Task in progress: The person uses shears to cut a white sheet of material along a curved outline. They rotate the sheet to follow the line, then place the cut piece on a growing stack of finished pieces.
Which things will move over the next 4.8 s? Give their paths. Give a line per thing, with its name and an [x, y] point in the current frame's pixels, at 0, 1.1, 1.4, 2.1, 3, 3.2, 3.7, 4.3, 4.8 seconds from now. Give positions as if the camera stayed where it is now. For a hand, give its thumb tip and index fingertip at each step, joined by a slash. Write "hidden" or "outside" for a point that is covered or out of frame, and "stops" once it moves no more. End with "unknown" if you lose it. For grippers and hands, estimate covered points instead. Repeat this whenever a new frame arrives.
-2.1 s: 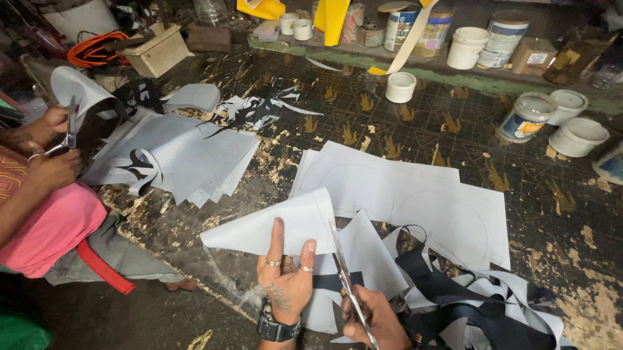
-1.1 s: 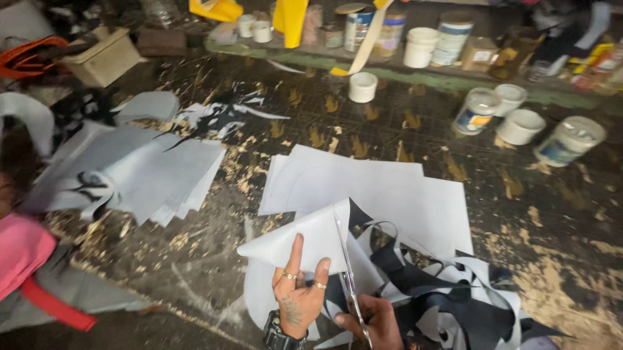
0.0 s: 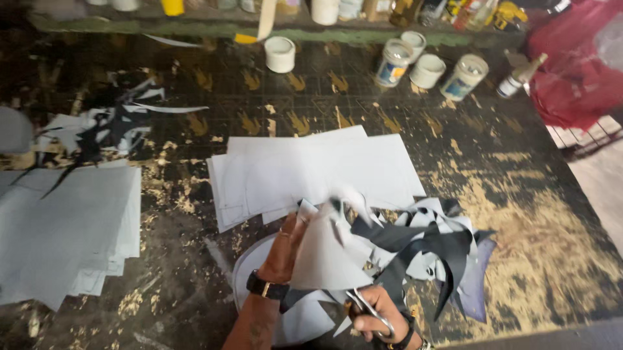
metal shears: [360, 301] [368, 315] [364, 320] [371, 291] [347, 268] [339, 245] [470, 234] [447, 243] [422, 217]
white rounded sheet piece: [326, 248] [298, 207] [304, 211] [332, 216] [227, 297] [227, 294] [295, 306] [288, 291] [288, 291]
white sheet with curved outline: [327, 272] [327, 272] [327, 272] [327, 272] [327, 272] [323, 262] [409, 249] [392, 252] [349, 254]
left hand: [294, 211]/[322, 210] [319, 250]/[306, 221] [322, 255]/[306, 226] [338, 275]/[320, 242] [235, 310]/[211, 289] [239, 319]/[228, 299] [309, 323]/[294, 289] [323, 294]/[296, 268] [332, 286]/[336, 284]
right hand: [356, 321]/[358, 323] [348, 312]/[352, 314] [343, 313]/[346, 311] [354, 298]/[351, 296] [339, 291]/[366, 276] [341, 264]/[361, 246] [470, 262]/[478, 258] [413, 280]/[427, 274] [389, 251]/[401, 251]

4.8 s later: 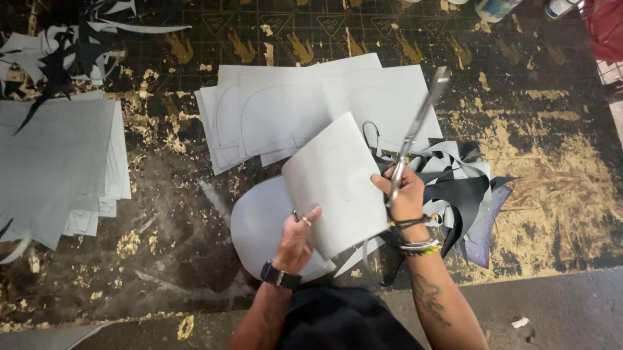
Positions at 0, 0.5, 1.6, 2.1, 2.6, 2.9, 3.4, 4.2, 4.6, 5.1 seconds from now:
metal shears: [411, 141] [375, 215] [347, 248] [347, 248] [349, 242] [353, 237] [354, 240] [377, 258] [361, 251] [369, 243]
white sheet with curved outline: [336, 185] [283, 179] [275, 203] [271, 204] [283, 203] [299, 210] [302, 208] [313, 188] [320, 209] [316, 199]
left hand: [313, 213]/[317, 211] [282, 195]/[284, 187] [324, 219]/[326, 217] [327, 216]/[328, 217] [332, 222]/[331, 223] [338, 230]/[336, 227] [342, 232]/[343, 231] [221, 210]/[213, 205] [276, 192]/[300, 203] [292, 196]/[309, 205]
right hand: [373, 177]/[385, 177] [364, 248]/[360, 247] [344, 285]/[343, 273] [336, 278]/[351, 279] [336, 271]/[348, 277] [341, 266]/[349, 271] [338, 267]/[344, 270] [366, 276]/[383, 273] [367, 292]/[385, 282] [365, 282]/[376, 283]

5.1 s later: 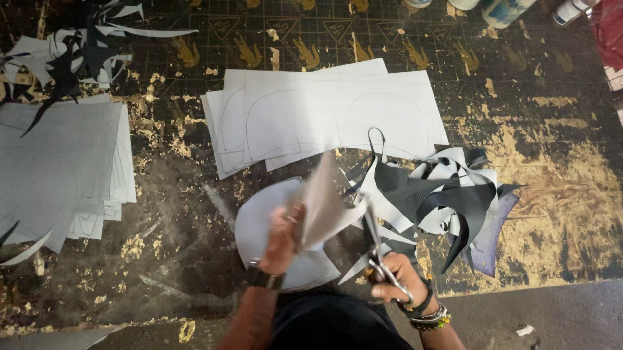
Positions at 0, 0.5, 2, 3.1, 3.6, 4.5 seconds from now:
metal shears: [377, 249] [372, 236] [372, 245] [356, 263] [352, 262] [342, 246]
white sheet with curved outline: [323, 204] [293, 181] [312, 204] [265, 195] [271, 201] [293, 192]
left hand: [299, 201]/[316, 210] [254, 195]/[235, 200] [285, 225]/[290, 215] [265, 191]/[250, 179] [263, 198]/[244, 189] [287, 201]/[270, 198]
right hand: [373, 289]/[383, 289] [365, 267]/[371, 263] [365, 267]/[382, 262] [378, 299]/[354, 285] [374, 301]/[357, 287] [344, 282]/[353, 274]

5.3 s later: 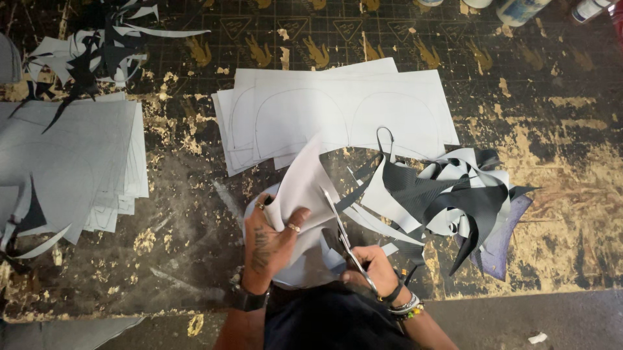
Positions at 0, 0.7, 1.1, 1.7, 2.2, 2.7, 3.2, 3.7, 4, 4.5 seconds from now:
metal shears: [346, 241] [344, 239] [344, 237] [353, 243] [357, 234] [363, 231] [355, 239] [351, 243] stops
white sheet with curved outline: [305, 194] [303, 200] [305, 199] [321, 206] [327, 214] [315, 211] [294, 190] [289, 188] [295, 198] [296, 197]
left hand: [308, 208]/[294, 201] [318, 220]/[309, 205] [322, 222]/[318, 210] [333, 231]/[331, 219] [337, 237]/[334, 228] [309, 218]/[303, 195] [324, 221]/[325, 232] [323, 198]/[314, 178] [326, 198]/[307, 176] [328, 203]/[306, 184]
right hand: [342, 277]/[355, 274] [335, 269]/[347, 270] [333, 267]/[344, 269] [336, 256]/[336, 249] [340, 249]/[341, 247] [353, 263]/[364, 257] [348, 262]/[349, 260] [345, 269]/[344, 266] [344, 274]/[349, 269] [338, 271]/[348, 270]

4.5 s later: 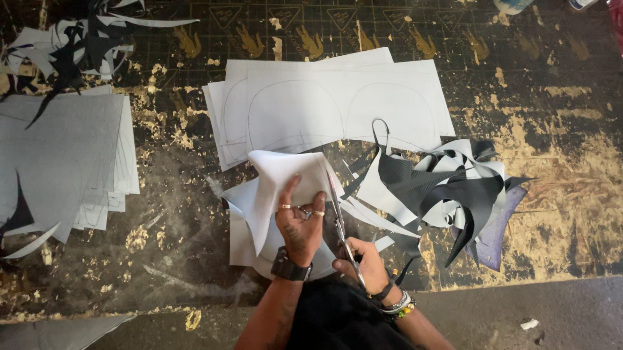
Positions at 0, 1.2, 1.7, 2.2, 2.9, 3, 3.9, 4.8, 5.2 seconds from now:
metal shears: [343, 233] [351, 234] [354, 225] [362, 219] [363, 225] [362, 225] [362, 229] [363, 232] [360, 235]
white sheet with curved outline: [290, 190] [303, 193] [312, 176] [318, 186] [301, 180] [306, 175] [305, 202] [301, 198] [299, 197]
left hand: [322, 196]/[300, 176] [313, 202]/[301, 185] [320, 212]/[291, 183] [323, 219]/[293, 181] [301, 205]/[274, 168] [301, 206]/[274, 167] [298, 223]/[284, 179] [291, 226]/[282, 186] [288, 228]/[281, 185]
right hand: [332, 264]/[343, 263] [339, 258]/[355, 266] [341, 250]/[352, 255] [350, 247]/[361, 252] [351, 255]/[362, 259] [351, 255]/[359, 257] [353, 259]/[360, 265] [355, 267]/[367, 269] [352, 268]/[365, 269]

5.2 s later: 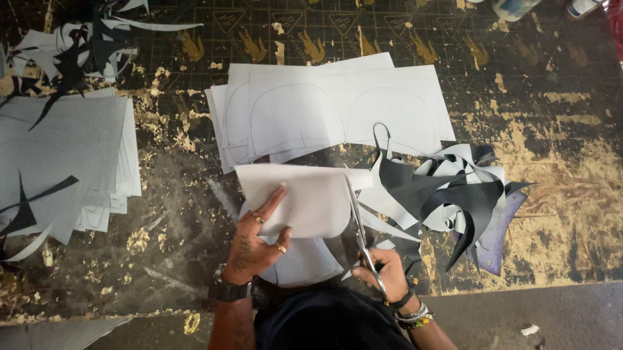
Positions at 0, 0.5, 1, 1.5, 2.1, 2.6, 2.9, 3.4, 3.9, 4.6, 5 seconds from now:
metal shears: [361, 238] [362, 237] [363, 240] [362, 239] [362, 244] [360, 243] [359, 240] [361, 243] [377, 234] [386, 222] [400, 221]
white sheet with curved outline: [302, 199] [300, 195] [305, 211] [308, 216] [303, 228] [302, 238] [307, 247] [310, 258] [289, 212] [269, 229] [268, 237]
left hand: [291, 230]/[285, 187] [291, 221]/[287, 198] [289, 226]/[288, 188] [291, 229]/[294, 190] [287, 233]/[298, 196] [291, 242]/[309, 204] [300, 248]/[325, 214] [305, 258]/[333, 224] [282, 211]/[277, 198] [294, 271]/[299, 278] [335, 250]/[309, 200]
right hand: [353, 270]/[367, 272] [355, 270]/[371, 274] [362, 279]/[369, 270] [359, 273]/[377, 271] [363, 278]/[383, 271] [362, 271]/[375, 272] [360, 272]/[374, 267] [359, 271]/[378, 266] [365, 251]/[376, 255] [376, 248]/[384, 257] [391, 247]/[398, 254]

